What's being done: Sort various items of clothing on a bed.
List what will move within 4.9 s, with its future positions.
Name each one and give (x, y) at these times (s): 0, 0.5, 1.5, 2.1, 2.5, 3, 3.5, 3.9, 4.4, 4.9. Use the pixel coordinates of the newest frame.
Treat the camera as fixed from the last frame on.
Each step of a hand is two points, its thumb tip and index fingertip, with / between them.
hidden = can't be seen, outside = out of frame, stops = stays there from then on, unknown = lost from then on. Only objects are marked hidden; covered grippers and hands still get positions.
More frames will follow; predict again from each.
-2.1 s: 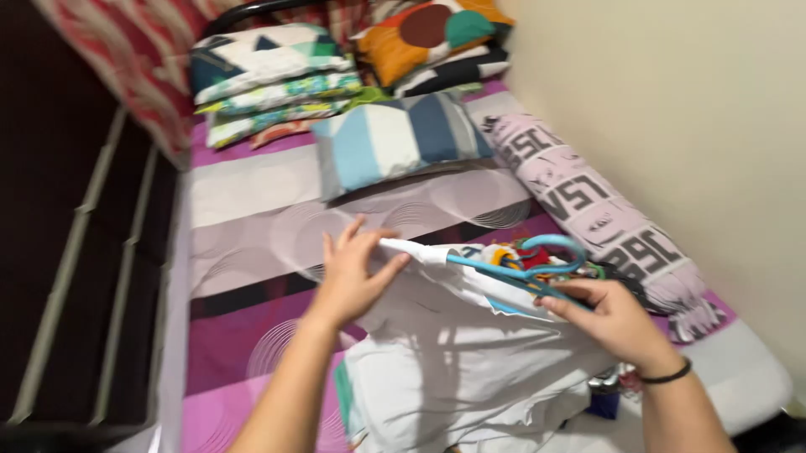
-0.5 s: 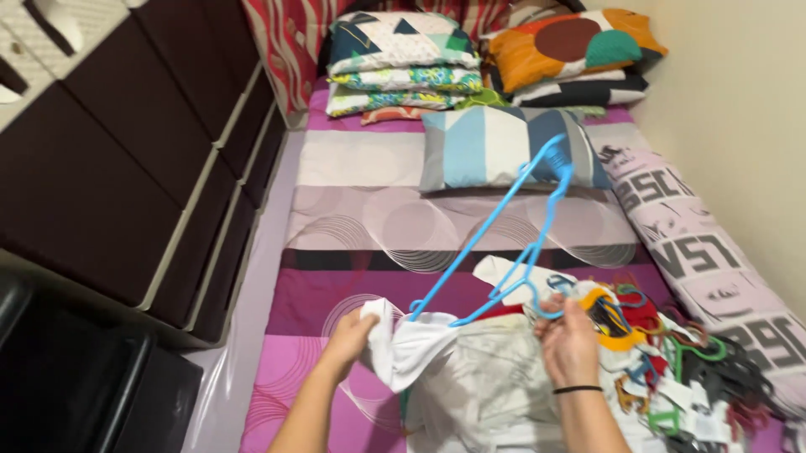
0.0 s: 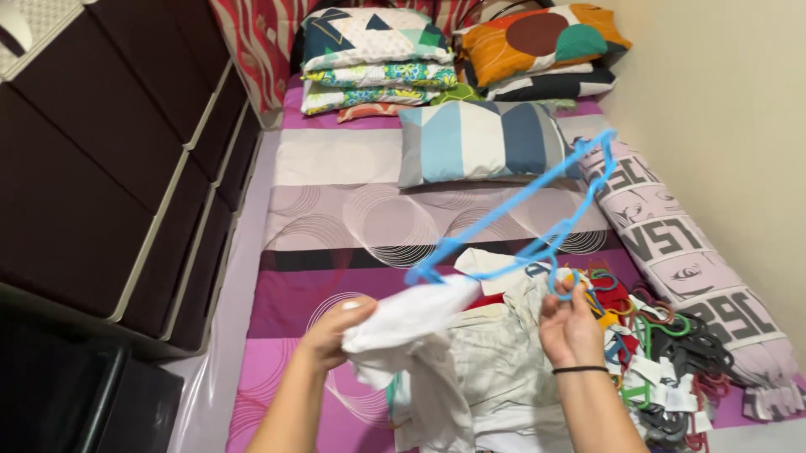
white T-shirt with black logo: (409, 346) (405, 345) (428, 348) (438, 332) (493, 305) (490, 320) (556, 324) (496, 279) (478, 323) (461, 241)
light blue plastic hanger: (529, 220) (566, 230) (434, 245) stops
left hand: (370, 304)/(386, 311) (358, 293)/(368, 288) (429, 302)/(429, 303) (468, 185)/(462, 192) (472, 305)/(445, 280) (453, 280)/(487, 279) (444, 323)/(465, 315) (373, 268)/(406, 234) (493, 247)/(509, 241) (392, 197)/(388, 172)
right hand: (584, 286)/(571, 283) (615, 300)/(603, 300) (435, 317)/(423, 308) (535, 246)/(531, 227) (559, 247)/(520, 229) (524, 353)/(522, 340) (581, 312)/(535, 287) (623, 307)/(591, 282) (455, 331)/(455, 280) (533, 269)/(525, 258)

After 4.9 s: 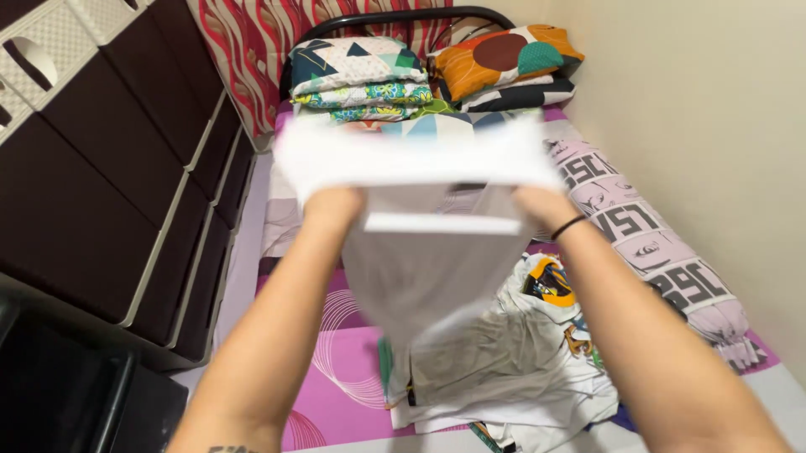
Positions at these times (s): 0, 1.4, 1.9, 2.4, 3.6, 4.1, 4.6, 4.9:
white T-shirt with black logo: (422, 220) (422, 263) (456, 235) (447, 203) (437, 306) (382, 218) (447, 237) (454, 221)
left hand: (356, 180)/(351, 159) (382, 135)/(387, 136) (339, 130)/(342, 116) (334, 110)/(337, 114) (427, 299)/(419, 271) (405, 266)/(395, 212) (299, 235)/(296, 194) (242, 177)/(246, 172)
right hand: (490, 244)/(483, 236) (494, 282)/(499, 285) (609, 150)/(609, 107) (606, 148)/(613, 141) (471, 295)/(478, 301) (501, 258)/(499, 254) (625, 175)/(631, 163) (669, 141)/(663, 143)

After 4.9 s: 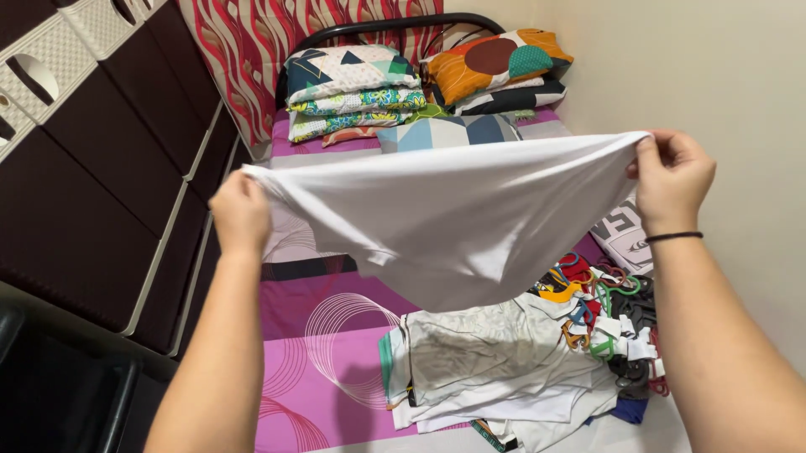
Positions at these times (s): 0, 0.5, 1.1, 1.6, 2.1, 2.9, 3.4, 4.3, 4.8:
white T-shirt with black logo: (447, 214) (437, 212) (438, 217) (440, 218) (447, 208) (448, 196) (446, 221) (425, 291) (417, 226)
left hand: (249, 176)/(253, 172) (223, 148)/(252, 145) (233, 166)/(263, 180) (234, 177)/(290, 177) (267, 191)/(276, 171) (306, 181)/(263, 142) (212, 176)/(214, 176) (269, 256)/(273, 248) (268, 188)/(271, 181)
right hand: (646, 135)/(641, 137) (629, 147)/(630, 153) (636, 146)/(648, 151) (623, 140)/(605, 155) (680, 133)/(650, 128) (712, 134)/(691, 130) (758, 116)/(713, 109) (589, 277)/(582, 269) (590, 254)/(591, 246)

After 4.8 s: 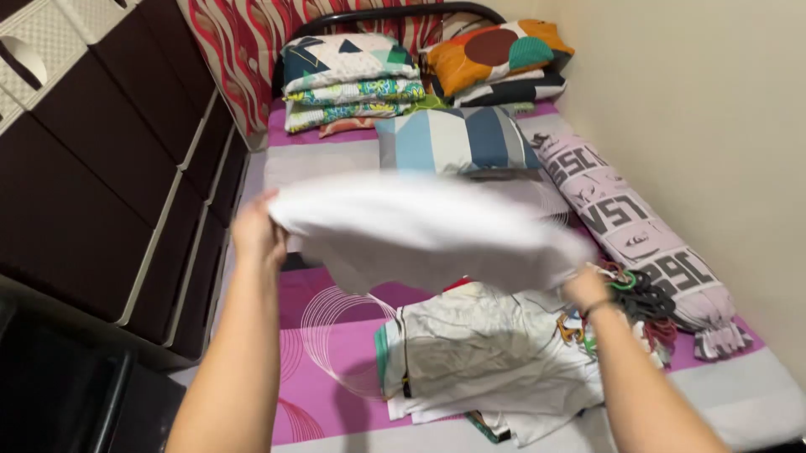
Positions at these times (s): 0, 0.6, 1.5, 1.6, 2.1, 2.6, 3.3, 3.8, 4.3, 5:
white T-shirt with black logo: (422, 233) (417, 246) (389, 204) (389, 219) (430, 215) (427, 176) (428, 186) (426, 176) (408, 174) (419, 255)
left hand: (273, 194)/(276, 187) (234, 168)/(237, 163) (226, 171)/(231, 161) (217, 174)/(221, 161) (197, 174)/(193, 161) (181, 143)/(182, 138) (185, 123)/(207, 108) (177, 111)/(193, 100) (193, 87)/(199, 86) (423, 171)/(422, 158)
right hand: (596, 263)/(598, 255) (549, 309)/(551, 290) (534, 226)/(523, 228) (595, 169)/(587, 166) (657, 157)/(650, 150) (692, 117)/(685, 106) (689, 110)/(665, 98) (698, 109)/(669, 103) (641, 138)/(634, 136) (428, 186)/(437, 187)

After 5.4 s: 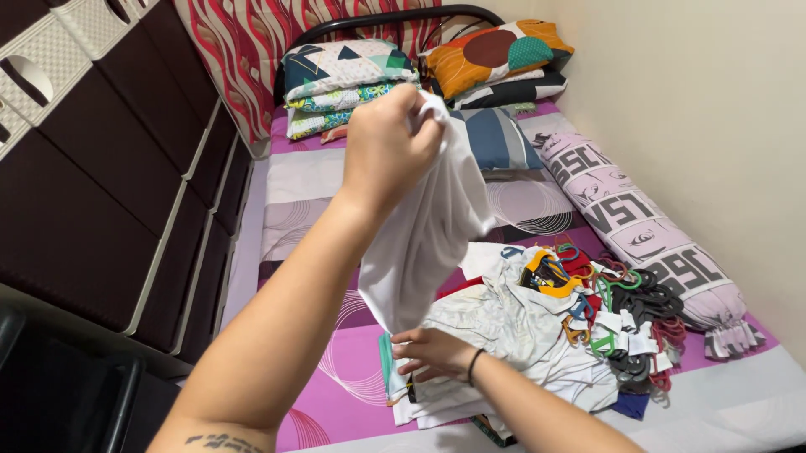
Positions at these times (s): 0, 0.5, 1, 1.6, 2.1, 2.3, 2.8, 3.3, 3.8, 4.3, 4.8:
white T-shirt with black logo: (426, 233) (420, 200) (386, 204) (372, 210) (371, 217) (369, 211) (393, 263) (445, 203) (451, 196) (453, 196) (462, 257)
left hand: (435, 115)/(424, 116) (421, 58)/(404, 66) (313, 57)/(305, 75) (328, 74)/(316, 86) (281, 92)/(276, 105) (281, 100)/(275, 112) (406, 180)/(392, 181) (234, 157)/(233, 142) (231, 141)/(241, 136) (190, 136)/(196, 128) (240, 160)/(260, 162)
right hand: (395, 349)/(391, 343) (448, 297)/(440, 299) (529, 270)/(512, 260) (471, 276)/(459, 261) (517, 252)/(512, 238) (524, 256)/(524, 246) (420, 199)/(420, 182) (722, 123)/(729, 114) (729, 112)/(734, 92) (767, 115)/(777, 98) (726, 143)/(708, 145)

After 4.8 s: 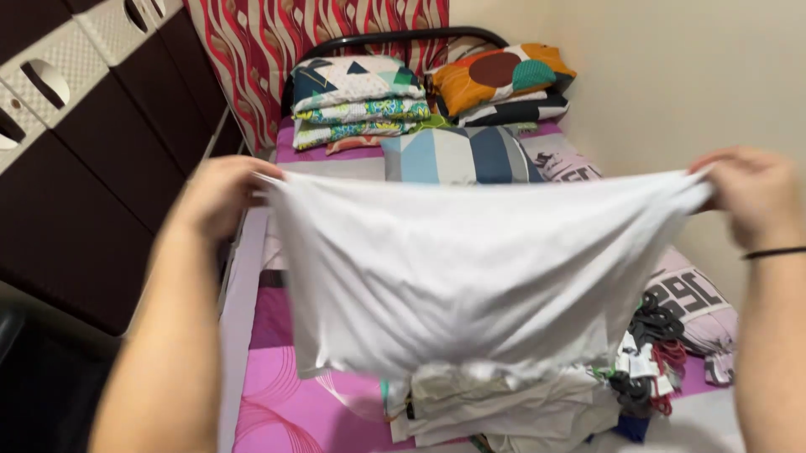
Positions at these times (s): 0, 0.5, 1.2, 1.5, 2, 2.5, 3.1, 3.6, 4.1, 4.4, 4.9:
white T-shirt with black logo: (466, 271) (423, 288) (391, 298) (415, 294) (459, 334) (369, 317) (303, 289) (305, 305) stops
off-white shirt with yellow collar: (479, 384) (479, 384) (479, 384) (479, 384) (479, 384) (479, 384) (479, 384) (479, 384) (479, 384) (479, 384) (516, 239)
dark blue plastic hanger: (543, 279) (543, 279) (543, 279) (543, 279) (543, 279) (543, 279) (543, 279) (543, 279) (543, 279) (543, 279) (520, 254)
left hand: (258, 172)/(277, 174) (450, 211)/(443, 199) (318, 243)/(313, 238) (305, 285)/(311, 273) (447, 335)/(435, 301) (308, 280)/(313, 272) (263, 328)/(268, 319) (338, 341)/(340, 330) (447, 299)/(447, 297) (480, 270)/(475, 261) (485, 214)/(476, 203)
right hand: (712, 170)/(695, 171) (443, 199)/(452, 194) (491, 265)/(484, 263) (493, 261)/(481, 262) (451, 286)/(447, 279) (407, 261)/(406, 264) (349, 309)/(344, 303) (404, 336)/(404, 333) (551, 317)/(567, 313) (532, 296)/(538, 300) (586, 285)/(578, 281)

